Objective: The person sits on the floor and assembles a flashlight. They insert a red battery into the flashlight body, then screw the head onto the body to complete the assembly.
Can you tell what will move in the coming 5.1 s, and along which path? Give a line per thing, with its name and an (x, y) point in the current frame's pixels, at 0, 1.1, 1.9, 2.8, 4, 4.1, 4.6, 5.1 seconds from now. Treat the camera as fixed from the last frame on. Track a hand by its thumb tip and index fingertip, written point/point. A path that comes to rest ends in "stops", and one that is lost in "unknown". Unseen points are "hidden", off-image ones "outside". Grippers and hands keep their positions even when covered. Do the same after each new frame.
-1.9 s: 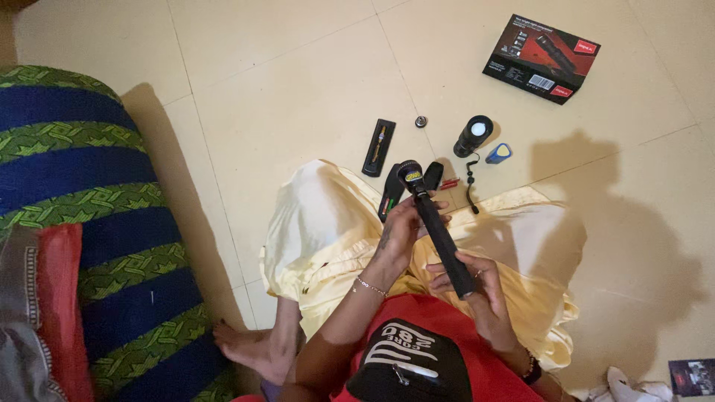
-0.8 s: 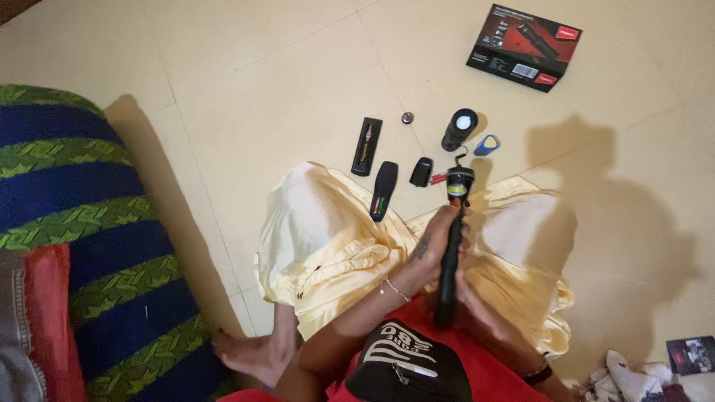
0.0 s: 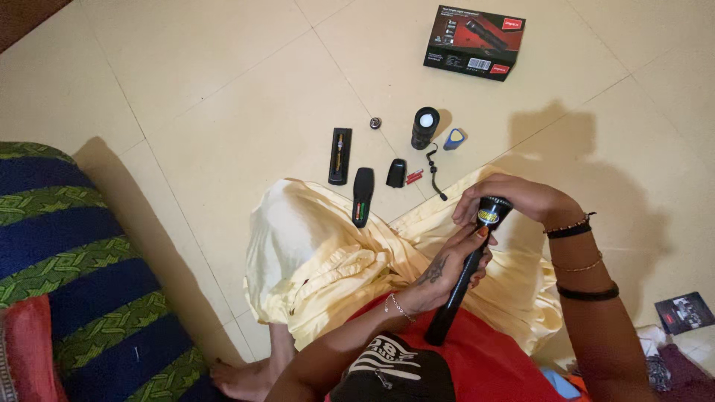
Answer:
long black flashlight: (466, 270) (463, 268) (463, 265) (440, 266) (450, 182) (455, 178) (448, 198) (449, 228)
small round flashlight tail cap with spring: (375, 123) (375, 123) (375, 123) (375, 123) (375, 121) (376, 124) (373, 116) (381, 154)
left hand: (481, 229)/(491, 243) (477, 228)/(491, 242) (477, 228)/(490, 243) (432, 282)/(450, 265) (384, 131)/(373, 113) (383, 132)/(375, 117) (379, 125)/(380, 110) (366, 145)/(387, 145)
right hand: (474, 186)/(463, 214) (466, 185)/(454, 213) (490, 149)/(443, 183) (469, 228)/(455, 235) (459, 213)/(438, 214) (463, 210)/(441, 211) (458, 224)/(439, 227) (464, 257)/(457, 260)

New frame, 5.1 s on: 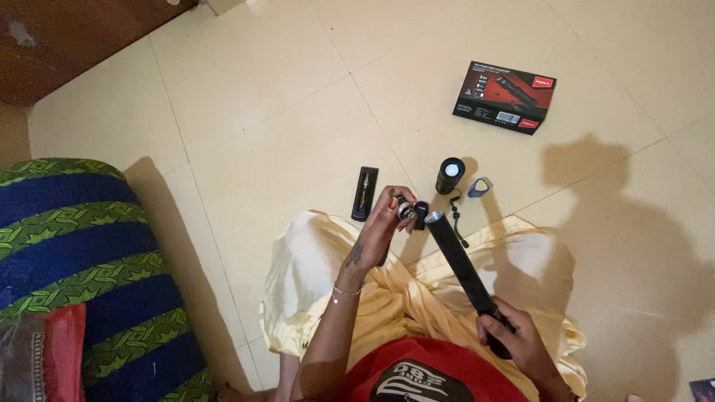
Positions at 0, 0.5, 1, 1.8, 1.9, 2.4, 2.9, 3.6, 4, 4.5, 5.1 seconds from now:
long black flashlight: (469, 283) (470, 303) (468, 312) (476, 340) (478, 340) (508, 308) (512, 243) (470, 260) (464, 265) stops
small round flashlight tail cap with spring: (407, 211) (421, 257) (423, 272) (445, 261) (433, 247) (445, 244) (456, 240) hidden hidden hidden hidden
left hand: (394, 202)/(412, 201) (417, 238)/(431, 224) (416, 252)/(434, 249) (415, 233)/(441, 243) (404, 222)/(428, 231) (462, 264)/(478, 259) (439, 223)/(461, 216) (426, 185)/(444, 176) (434, 195)/(448, 186) stops
right hand: (484, 315)/(476, 317) (488, 342)/(487, 335) (484, 354)/(482, 346) (490, 385)/(483, 376) (492, 381)/(480, 371) (535, 346)/(495, 334) (531, 280)/(495, 268) (495, 295)/(470, 290) (486, 298)/(461, 295) stops

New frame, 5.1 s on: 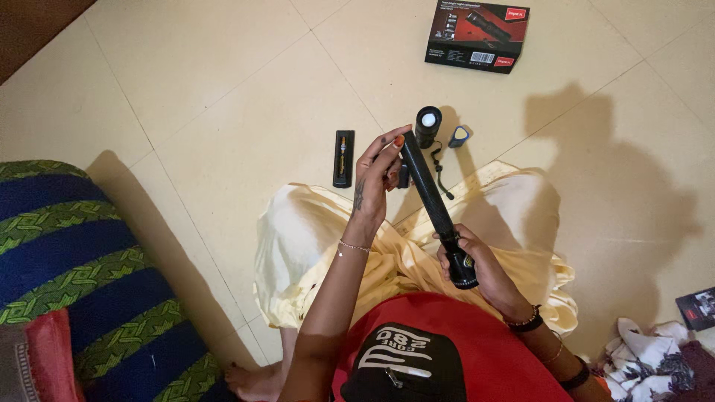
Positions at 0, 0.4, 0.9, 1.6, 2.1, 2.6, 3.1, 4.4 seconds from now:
long black flashlight: (438, 210) (435, 210) (431, 210) (430, 211) (432, 222) stops
small round flashlight tail cap with spring: hidden hidden hidden (377, 170) (363, 135) (376, 136) (384, 145) (385, 142)
left hand: (396, 144)/(408, 128) (393, 145)/(406, 130) (387, 146)/(399, 131) (378, 143)/(395, 132) (347, 131)/(366, 114) (362, 132)/(376, 111) (369, 138)/(386, 118) (376, 140)/(393, 121)
right hand: (461, 239)/(442, 239) (460, 239)/(439, 238) (457, 239)/(434, 239) (463, 235)/(434, 237) (465, 250)/(441, 249) stops

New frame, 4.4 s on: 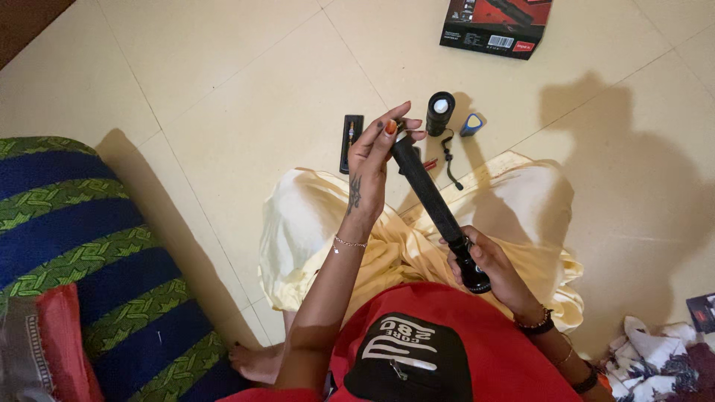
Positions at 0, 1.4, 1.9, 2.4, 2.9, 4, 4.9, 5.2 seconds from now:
left hand: (388, 127)/(406, 108) (390, 128)/(408, 111) (392, 128)/(410, 113) (392, 130)/(409, 112) (394, 130)/(410, 110) (399, 130)/(416, 111) stops
right hand: (478, 248)/(445, 242) (484, 246)/(445, 243) (482, 243)/(446, 244) (479, 242)/(446, 245) (474, 248)/(453, 244) (476, 246)/(445, 248) (473, 249)/(441, 256) (474, 251)/(441, 260)

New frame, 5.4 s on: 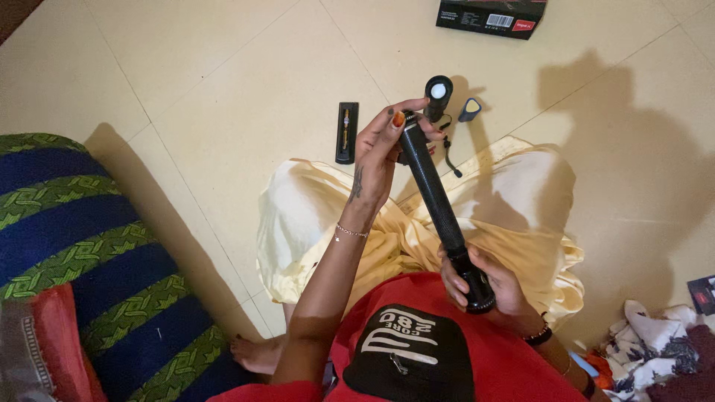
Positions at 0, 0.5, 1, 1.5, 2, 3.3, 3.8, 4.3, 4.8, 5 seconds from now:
long black flashlight: (446, 219) (445, 223) (450, 224) (451, 225) (448, 226) (442, 223) (447, 222) (428, 215) (447, 228) (451, 231)
small round flashlight tail cap with spring: (408, 118) (409, 118) (414, 116) (418, 120) (413, 121) (395, 116) (368, 106) (383, 124) (433, 156) (439, 156)
left hand: (394, 116)/(422, 100) (395, 117)/(424, 101) (400, 117)/(431, 101) (404, 118)/(434, 104) (398, 118)/(428, 107) (373, 115)/(403, 92) (337, 93)/(363, 84) (352, 117)/(383, 102) (400, 158)/(445, 133) (408, 157)/(447, 138)
right hand: (472, 246)/(441, 255) (472, 248)/(441, 260) (472, 247)/(456, 265) (473, 255)/(462, 269) (470, 248)/(460, 268) (469, 246)/(450, 264) (474, 247)/(443, 259) (450, 251)/(431, 243) (453, 233)/(449, 217) (460, 231)/(443, 217)

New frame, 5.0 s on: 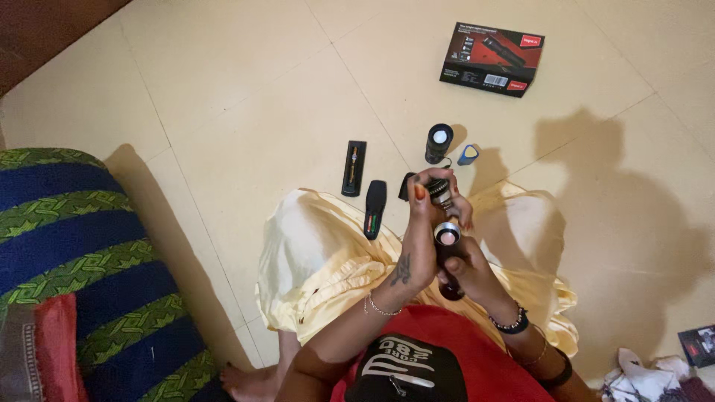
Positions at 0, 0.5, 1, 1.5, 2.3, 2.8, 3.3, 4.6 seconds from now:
long black flashlight: (449, 262) (490, 266) (496, 258) (504, 254) (529, 250) (535, 253) (539, 251) (543, 253)
small round flashlight tail cap with spring: (439, 191) (416, 188) (407, 202) (411, 211) (427, 221) (431, 228) (433, 231) (438, 236)
left hand: (412, 190)/(447, 176) (412, 193)/(425, 168) (406, 204)/(416, 195) (400, 195)/(418, 200) (426, 238)/(434, 209) (428, 243)/(435, 216) (426, 247)/(436, 218) (434, 251)/(441, 222)
right hand: (458, 264)/(441, 252) (476, 248)/(470, 254) (453, 252)/(457, 235) (453, 249)/(459, 240) (465, 251)/(477, 234) (465, 259)/(475, 232) (465, 261)/(480, 231) (461, 263)/(482, 235)

